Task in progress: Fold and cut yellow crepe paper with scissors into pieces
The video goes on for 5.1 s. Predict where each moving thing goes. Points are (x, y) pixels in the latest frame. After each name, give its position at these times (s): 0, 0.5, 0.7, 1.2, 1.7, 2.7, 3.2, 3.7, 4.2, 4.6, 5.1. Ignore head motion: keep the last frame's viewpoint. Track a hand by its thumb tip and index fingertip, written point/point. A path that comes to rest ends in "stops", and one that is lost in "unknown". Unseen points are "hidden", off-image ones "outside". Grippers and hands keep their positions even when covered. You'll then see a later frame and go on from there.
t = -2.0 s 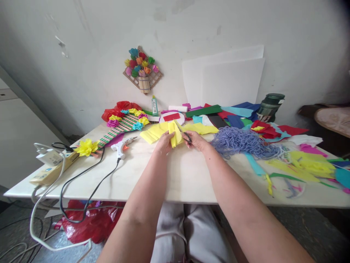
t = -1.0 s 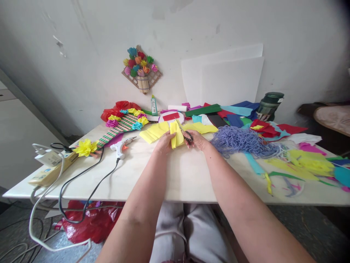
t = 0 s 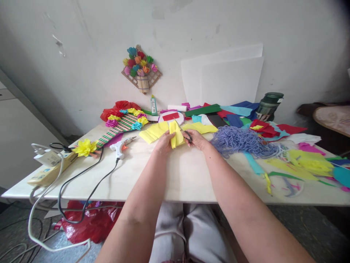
black-handled scissors: (184, 134) (185, 135) (185, 134) (184, 133) (184, 132) (186, 133) (185, 132) (186, 133) (188, 129) (197, 129) (195, 134)
right hand: (181, 133)/(185, 137) (184, 131)/(184, 136) (184, 131)/(184, 136) (184, 130)/(185, 135) (182, 131)/(186, 135) (184, 130)/(185, 135) (183, 131)/(185, 134) (182, 130)/(184, 133) (187, 126)/(188, 131) (195, 133)/(197, 133) (197, 133)/(197, 132)

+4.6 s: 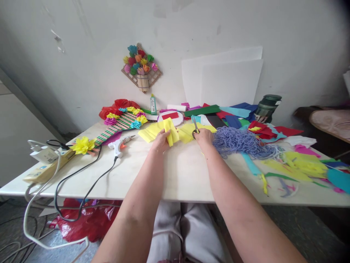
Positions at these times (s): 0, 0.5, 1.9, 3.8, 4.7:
black-handled scissors: (196, 129) (195, 134) (204, 137) stops
folded yellow crepe paper: (171, 132) (171, 132) (178, 135) stops
left hand: (171, 130)/(172, 127) (173, 131)/(173, 129) (180, 133)/(178, 132) unknown
right hand: (194, 133)/(196, 133) (196, 133)/(196, 132) (181, 132)/(183, 135) (184, 131)/(186, 133) (184, 132)/(186, 132)

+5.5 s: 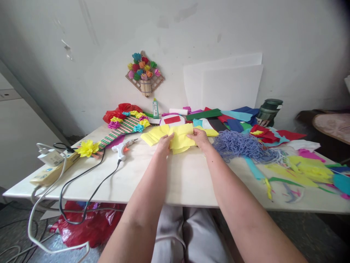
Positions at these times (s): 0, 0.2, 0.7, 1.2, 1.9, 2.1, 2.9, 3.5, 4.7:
folded yellow crepe paper: (181, 138) (182, 139) (180, 139) (183, 132) (182, 131) (185, 132) (190, 133) stops
left hand: (175, 133)/(174, 135) (176, 135)/(174, 134) (170, 130)/(171, 133) (178, 134)/(176, 138) (175, 133)/(175, 134) (179, 135)/(180, 134) (160, 142)/(159, 134) (160, 140)/(158, 139) (162, 132)/(160, 132)
right hand: (186, 136)/(188, 133) (187, 136)/(188, 133) (186, 137)/(188, 135) (190, 131)/(193, 132) (190, 131)/(192, 133) (193, 130)/(195, 132) (200, 131)/(201, 132) stops

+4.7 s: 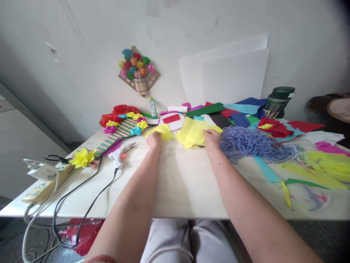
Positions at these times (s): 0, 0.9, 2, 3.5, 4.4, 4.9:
folded yellow crepe paper: (192, 133) (191, 134) (188, 130) (189, 131) (195, 125) (195, 125)
right hand: (203, 130)/(203, 132) (201, 130)/(202, 134) (196, 128)/(199, 129) (196, 129)/(200, 130) (204, 127)/(207, 127) (202, 127)/(205, 127)

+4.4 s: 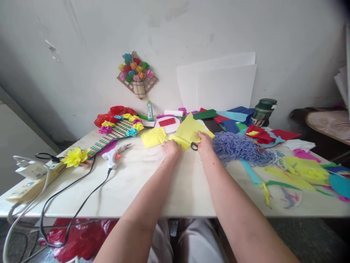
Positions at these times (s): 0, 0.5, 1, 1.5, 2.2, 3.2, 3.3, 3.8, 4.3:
black-handled scissors: (195, 146) (195, 146) (195, 146) (195, 146) (190, 139) (219, 148) (222, 149) (217, 147) (217, 147)
folded yellow crepe paper: (189, 129) (189, 129) (184, 134) (177, 140) (174, 142) (172, 143) (172, 143) (173, 143) (175, 144)
small yellow crepe paper piece: (179, 141) (173, 138) (173, 144) hidden hidden hidden hidden hidden hidden
left hand: (179, 144)/(177, 145) (169, 143)/(163, 135) (164, 147)/(167, 139) (169, 136)/(167, 144) (165, 143)/(164, 146) (163, 143)/(163, 146) (163, 143)/(163, 146) (164, 142)/(163, 145) (166, 144)/(164, 146)
right hand: (198, 131)/(200, 132) (196, 132)/(198, 131) (191, 131)/(193, 132) (185, 135)/(186, 138) (192, 143)/(193, 138) (209, 141)/(213, 140) (206, 139)/(209, 136) (188, 137)/(182, 134) (191, 141)/(190, 141)

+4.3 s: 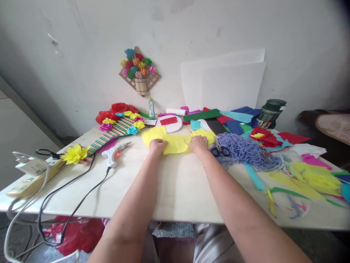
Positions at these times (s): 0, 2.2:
right hand: (192, 141)/(191, 141) (175, 148)/(176, 139)

